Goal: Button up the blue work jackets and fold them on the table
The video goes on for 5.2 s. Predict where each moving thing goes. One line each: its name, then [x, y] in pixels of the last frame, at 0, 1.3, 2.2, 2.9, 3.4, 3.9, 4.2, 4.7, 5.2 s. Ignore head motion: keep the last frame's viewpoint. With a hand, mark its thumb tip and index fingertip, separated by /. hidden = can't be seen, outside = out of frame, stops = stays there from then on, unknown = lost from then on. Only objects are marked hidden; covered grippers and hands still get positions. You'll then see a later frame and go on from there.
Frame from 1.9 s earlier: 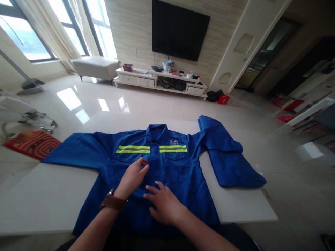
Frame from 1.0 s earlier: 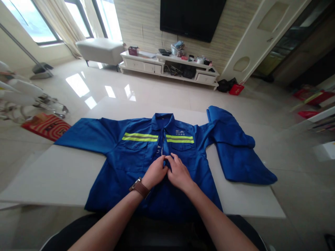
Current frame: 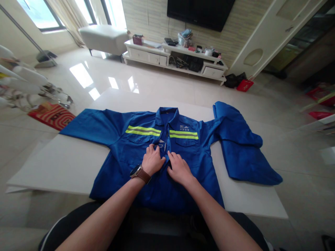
left hand: [163, 156]/[159, 149] [163, 149]/[157, 137] [162, 154]/[163, 148] [161, 152]/[163, 141] [162, 149]/[165, 141] [163, 149]/[165, 141] [164, 150]/[167, 142] [164, 150]/[164, 147] [165, 154]/[165, 146]
right hand: [169, 166]/[167, 151] [170, 167]/[167, 153] [167, 166]/[162, 167] [167, 168]/[164, 158] [169, 170]/[165, 164] [168, 173]/[165, 169] stops

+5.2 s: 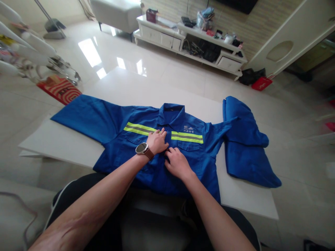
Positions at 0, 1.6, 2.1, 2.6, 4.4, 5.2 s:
blue work jacket with yellow reflective stripes: [164, 150] [138, 133] [142, 131] [143, 131] [145, 142] [134, 139]
left hand: [167, 142]/[167, 135] [164, 133]/[164, 125] [171, 139]/[170, 133] [171, 143]/[173, 140] [142, 113]/[147, 112] [129, 108]/[135, 104]

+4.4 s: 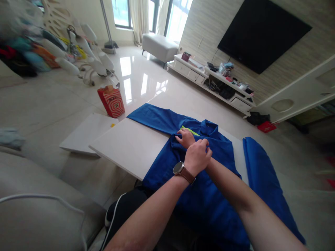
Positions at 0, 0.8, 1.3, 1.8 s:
left hand: [209, 148]/[210, 147] [202, 142]/[205, 140] [198, 140]/[202, 137] [208, 146]/[213, 146]
right hand: [176, 136]/[176, 134] [160, 133]/[161, 131] [136, 122]/[134, 123] [250, 143]/[247, 142]

